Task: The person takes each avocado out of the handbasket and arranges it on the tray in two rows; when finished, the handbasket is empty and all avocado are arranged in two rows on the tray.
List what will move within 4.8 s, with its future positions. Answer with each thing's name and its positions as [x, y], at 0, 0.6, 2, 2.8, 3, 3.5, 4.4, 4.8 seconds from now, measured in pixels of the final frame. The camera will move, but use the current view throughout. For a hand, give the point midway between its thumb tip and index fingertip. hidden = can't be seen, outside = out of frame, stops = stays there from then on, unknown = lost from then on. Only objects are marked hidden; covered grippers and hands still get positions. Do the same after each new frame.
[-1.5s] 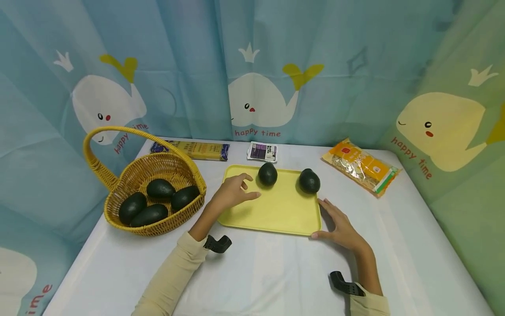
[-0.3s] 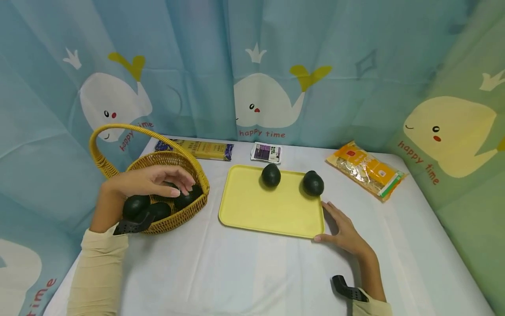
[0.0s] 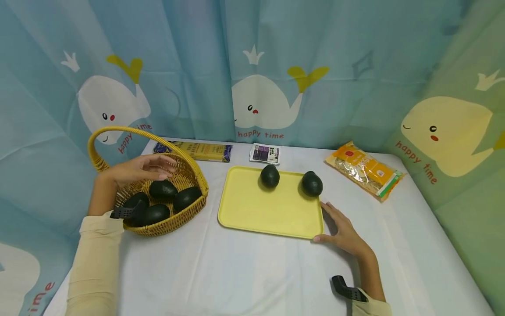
dark green avocado: [163, 190] [163, 190] [165, 187] [165, 180] [163, 177] [161, 172] [160, 179] [170, 192]
left hand: [181, 170] [175, 179] [178, 186] [179, 174] [177, 166] [176, 157] [177, 177] [185, 192]

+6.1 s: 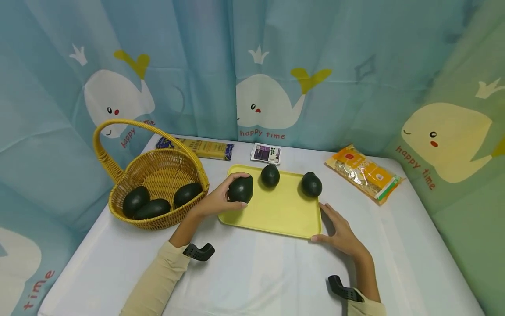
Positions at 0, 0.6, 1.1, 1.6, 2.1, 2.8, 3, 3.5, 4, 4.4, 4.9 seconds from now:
dark green avocado: [241, 190] [242, 181] [242, 177] [237, 176] [237, 176] [236, 168] stops
left hand: [258, 189] [259, 178] [256, 172] [249, 173] [247, 176] [246, 169] [246, 169] [246, 168] [246, 167] [247, 165] [253, 156]

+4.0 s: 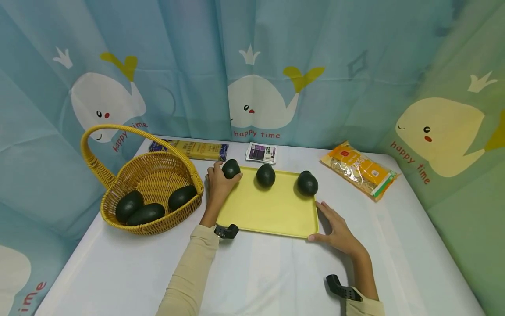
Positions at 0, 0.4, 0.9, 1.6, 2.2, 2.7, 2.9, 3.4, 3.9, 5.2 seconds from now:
left hand: [241, 168] [242, 165] [248, 156] [257, 192] [210, 202] [192, 185] [194, 185] [191, 188] [192, 191] [193, 195]

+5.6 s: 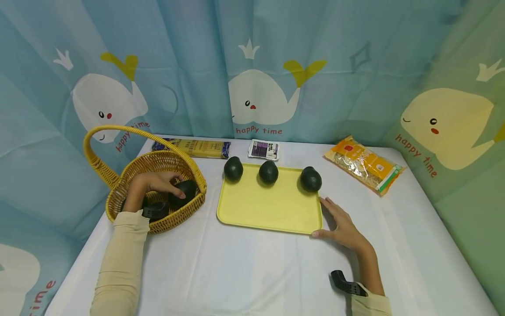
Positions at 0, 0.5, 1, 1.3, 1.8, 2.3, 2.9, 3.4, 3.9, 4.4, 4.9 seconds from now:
dark green avocado: [183, 192] [179, 187] [177, 186] [175, 185] [171, 188] [169, 196] [199, 215] [233, 226] [259, 210] [279, 206] [297, 207]
left hand: [195, 190] [191, 184] [189, 182] [187, 182] [183, 184] [183, 193] [212, 214] [246, 227] [271, 212] [290, 206] [307, 204]

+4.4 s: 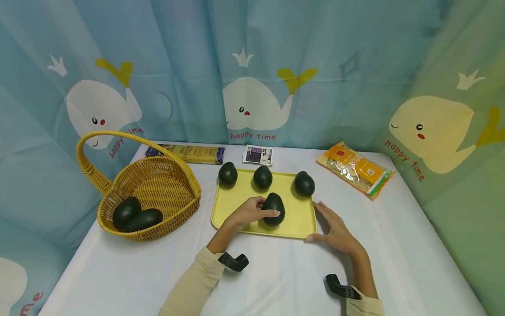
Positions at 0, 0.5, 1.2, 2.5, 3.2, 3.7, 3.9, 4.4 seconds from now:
dark green avocado: [273, 210] [290, 211] [301, 214] [308, 216] stops
left hand: [284, 209] [301, 208] [316, 207] [320, 210] [320, 215] [319, 219] stops

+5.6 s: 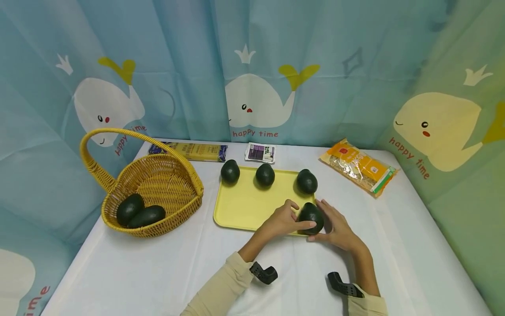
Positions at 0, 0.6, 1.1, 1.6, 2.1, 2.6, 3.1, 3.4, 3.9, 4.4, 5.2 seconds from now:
dark green avocado: [130, 208] [130, 208] [130, 208] [130, 208] [130, 208] [130, 208] [130, 208] [130, 208] [133, 206] [138, 206] [138, 201]
left hand: [315, 216] [301, 220] [269, 225] [222, 203] [184, 176] [163, 180] [157, 185] [157, 188] [155, 193] [155, 200] [156, 196]

